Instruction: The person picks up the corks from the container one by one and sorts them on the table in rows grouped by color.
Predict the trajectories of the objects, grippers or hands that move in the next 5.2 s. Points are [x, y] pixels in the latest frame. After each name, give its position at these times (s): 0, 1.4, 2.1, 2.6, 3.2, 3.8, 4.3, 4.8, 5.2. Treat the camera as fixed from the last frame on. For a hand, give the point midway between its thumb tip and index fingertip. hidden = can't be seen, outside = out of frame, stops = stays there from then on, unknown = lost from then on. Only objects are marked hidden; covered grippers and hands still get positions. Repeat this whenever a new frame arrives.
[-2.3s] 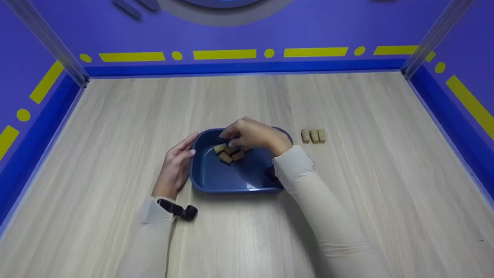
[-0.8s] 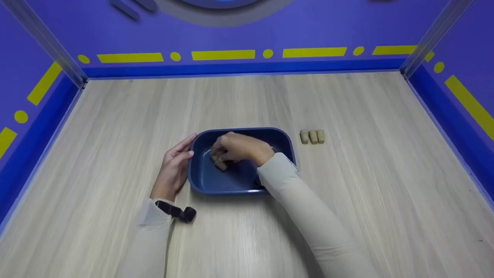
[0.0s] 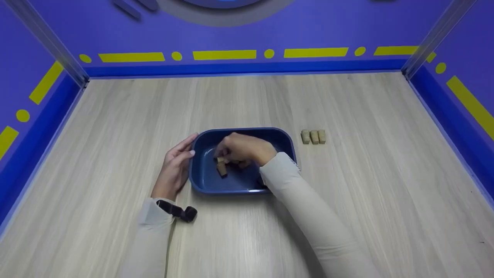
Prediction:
light tan cork: [222, 160] [232, 140] [256, 127] [276, 121] [299, 124] [316, 131] [324, 132] [330, 134] [331, 137]
right hand: [222, 163] [236, 141] [257, 130] [278, 124] [301, 126] [319, 133] [326, 133] [333, 135] [334, 137]

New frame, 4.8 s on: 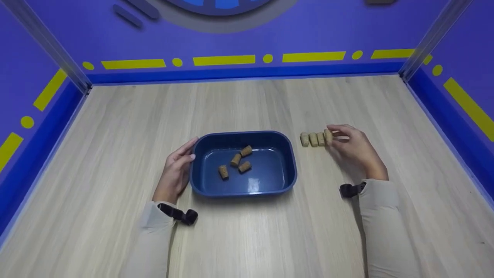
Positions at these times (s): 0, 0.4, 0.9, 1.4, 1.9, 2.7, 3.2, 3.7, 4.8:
right hand: [331, 138] [333, 140] [331, 141] [331, 140] [332, 139] [325, 127] [309, 129] [291, 133] [254, 153]

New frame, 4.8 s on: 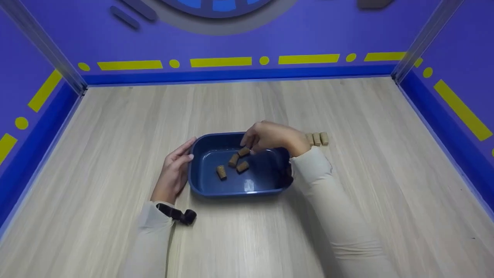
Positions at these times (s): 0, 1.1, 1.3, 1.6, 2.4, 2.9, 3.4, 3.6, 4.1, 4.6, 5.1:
brown cork: [242, 167] [241, 167] [241, 167] [242, 165] [247, 158] [253, 146] [268, 135] [277, 135] [294, 141] [303, 150] [306, 154]
right hand: [251, 152] [247, 169] [247, 168] [248, 167] [250, 162] [254, 153] [269, 140] [278, 139] [297, 143] [308, 154] [310, 155]

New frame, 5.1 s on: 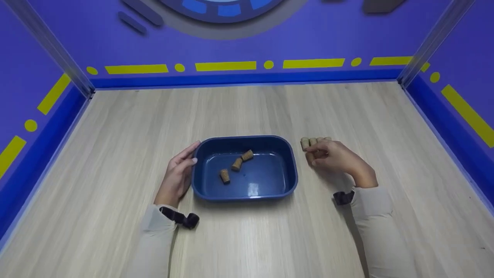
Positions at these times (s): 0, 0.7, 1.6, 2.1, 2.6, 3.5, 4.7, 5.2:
right hand: [314, 159] [313, 160] [311, 162] [311, 162] [311, 162] [308, 145] [253, 153] [241, 163]

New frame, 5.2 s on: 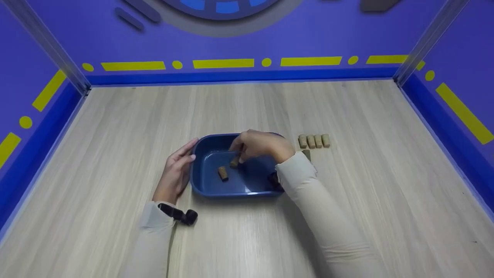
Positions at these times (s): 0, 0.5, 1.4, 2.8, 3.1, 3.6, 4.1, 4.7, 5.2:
brown cork: [235, 162] [232, 163] [232, 165] [246, 146] [257, 139] [276, 137] [297, 141] [314, 149] [316, 154]
right hand: [240, 160] [237, 168] [238, 171] [247, 149] [259, 144] [279, 141] [299, 145] [315, 153] [317, 156]

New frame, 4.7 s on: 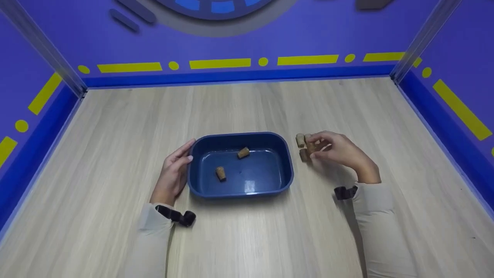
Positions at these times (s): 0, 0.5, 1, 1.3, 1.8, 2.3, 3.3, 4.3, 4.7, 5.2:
right hand: [313, 152] [315, 155] [314, 158] [314, 157] [315, 156] [315, 158] [317, 151] [292, 138] [265, 142] [249, 153]

